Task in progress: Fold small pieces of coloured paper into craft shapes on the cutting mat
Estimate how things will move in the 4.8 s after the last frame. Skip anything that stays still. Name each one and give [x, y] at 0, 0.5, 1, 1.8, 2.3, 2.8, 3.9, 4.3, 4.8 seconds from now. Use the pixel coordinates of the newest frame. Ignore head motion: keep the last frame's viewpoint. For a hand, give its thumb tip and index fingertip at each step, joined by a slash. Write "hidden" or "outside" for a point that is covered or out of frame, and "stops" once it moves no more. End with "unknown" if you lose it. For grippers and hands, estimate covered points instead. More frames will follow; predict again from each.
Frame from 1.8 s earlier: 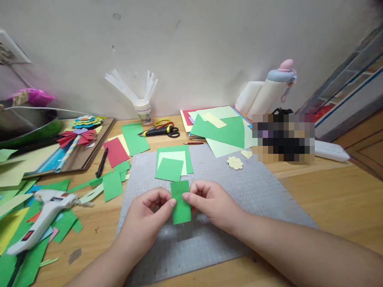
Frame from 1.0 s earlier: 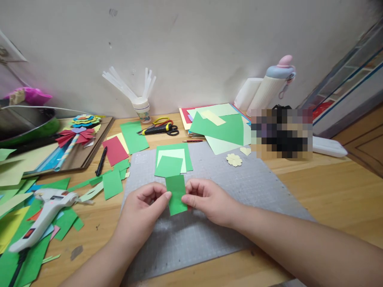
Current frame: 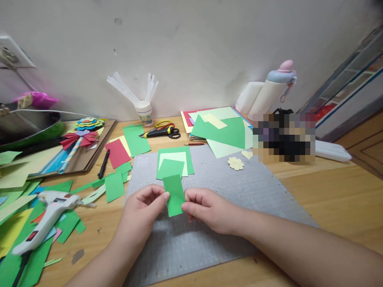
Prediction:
small green paper square: [175, 195] [181, 202] [180, 196] [186, 198] [184, 191] [180, 196] stops
left hand: [170, 193]/[166, 201] [180, 199]/[176, 204] [175, 209]/[170, 218] [171, 196]/[169, 175] [178, 201]/[177, 204] [175, 198]/[164, 203] [176, 194]/[175, 200] [175, 195]/[174, 203] [172, 193]/[176, 195]
right hand: [180, 207]/[191, 215] [181, 201]/[188, 208] [181, 204]/[176, 202] [185, 192]/[184, 196] [186, 188]/[179, 188] [181, 202]/[178, 196] [182, 195]/[180, 201] stops

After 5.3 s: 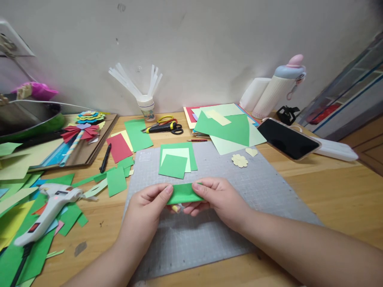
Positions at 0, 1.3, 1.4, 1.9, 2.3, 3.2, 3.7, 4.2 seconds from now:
small green paper square: [184, 193] [182, 196] [182, 196] [186, 196] [184, 206] [188, 199] [178, 199] [178, 193]
left hand: [176, 187]/[180, 190] [176, 192]/[176, 206] [176, 192]/[175, 203] [186, 203]/[187, 208] [183, 202]/[188, 197] [159, 181]/[159, 185] [177, 193]/[177, 200] [173, 185]/[170, 190]
right hand: [190, 184]/[184, 198] [186, 197]/[195, 202] [189, 193]/[195, 201] [191, 190]/[194, 194] [190, 203]/[190, 208] [194, 196]/[196, 202] [193, 197]/[195, 202] [190, 188]/[188, 181]

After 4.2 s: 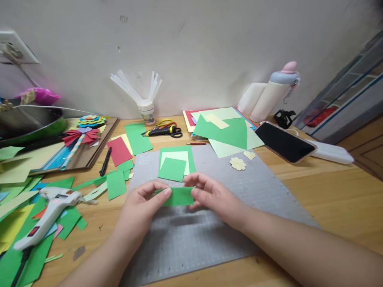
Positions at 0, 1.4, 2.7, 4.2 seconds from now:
small green paper square: [177, 196] [189, 197] [181, 181] [180, 186]
left hand: [171, 188]/[169, 193] [169, 194]/[181, 182] [179, 203]/[181, 184] [176, 197]/[163, 207]
right hand: [189, 191]/[186, 185] [189, 183]/[183, 186] [191, 195]/[189, 192] [187, 195]/[203, 194]

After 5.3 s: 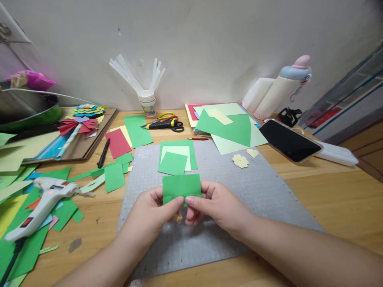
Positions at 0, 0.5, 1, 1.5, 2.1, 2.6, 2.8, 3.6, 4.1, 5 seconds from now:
small green paper square: [182, 190] [181, 189] [183, 189] [188, 184] [187, 190] [190, 204] [192, 200] [196, 206] stops
left hand: [188, 197]/[185, 209] [188, 198]/[184, 210] [186, 195]/[182, 202] [184, 192]/[181, 197] [187, 197]/[183, 203] [188, 211]/[180, 210] [188, 206]/[180, 210] [186, 202]/[176, 208] [166, 179]/[163, 189] [183, 195]/[176, 214]
right hand: [183, 199]/[184, 202] [183, 200]/[183, 201] [184, 197]/[184, 200] [185, 195]/[187, 201] [184, 204]/[180, 205] [185, 213]/[182, 210] [186, 208]/[182, 203] [190, 210]/[188, 208] [189, 210]/[187, 206] [188, 205]/[193, 204]

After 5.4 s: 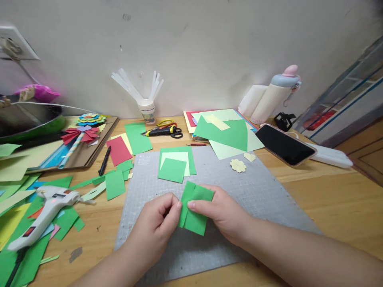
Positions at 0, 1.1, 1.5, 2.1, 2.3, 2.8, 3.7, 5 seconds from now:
small green paper square: [196, 207] [199, 191] [189, 198] [186, 201] stops
left hand: [181, 202]/[174, 221] [176, 199]/[171, 214] [172, 203]/[177, 206] [178, 212]/[185, 209] [178, 204]/[178, 213] [180, 220]/[186, 225] [186, 226]/[191, 226] [186, 226]/[187, 230]
right hand: [187, 205]/[192, 205] [194, 186]/[194, 188] [196, 202]/[192, 197] [192, 209]/[198, 213] [192, 213]/[196, 216] [198, 220]/[199, 221] [196, 202]/[197, 206] [196, 203]/[197, 205]

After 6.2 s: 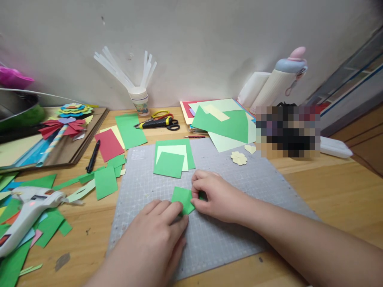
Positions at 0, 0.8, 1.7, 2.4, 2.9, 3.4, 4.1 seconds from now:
left hand: [183, 234]/[189, 236] [189, 241]/[196, 230] [185, 231]/[199, 230] [187, 229]/[200, 219] [179, 226]/[187, 233] [179, 215]/[186, 202] [182, 214]/[184, 205]
right hand: [196, 199]/[196, 202] [200, 227]/[191, 215] [207, 230]/[192, 216] [207, 217]/[200, 214] [203, 211]/[203, 216] [194, 212]/[192, 204] [196, 209]/[189, 202]

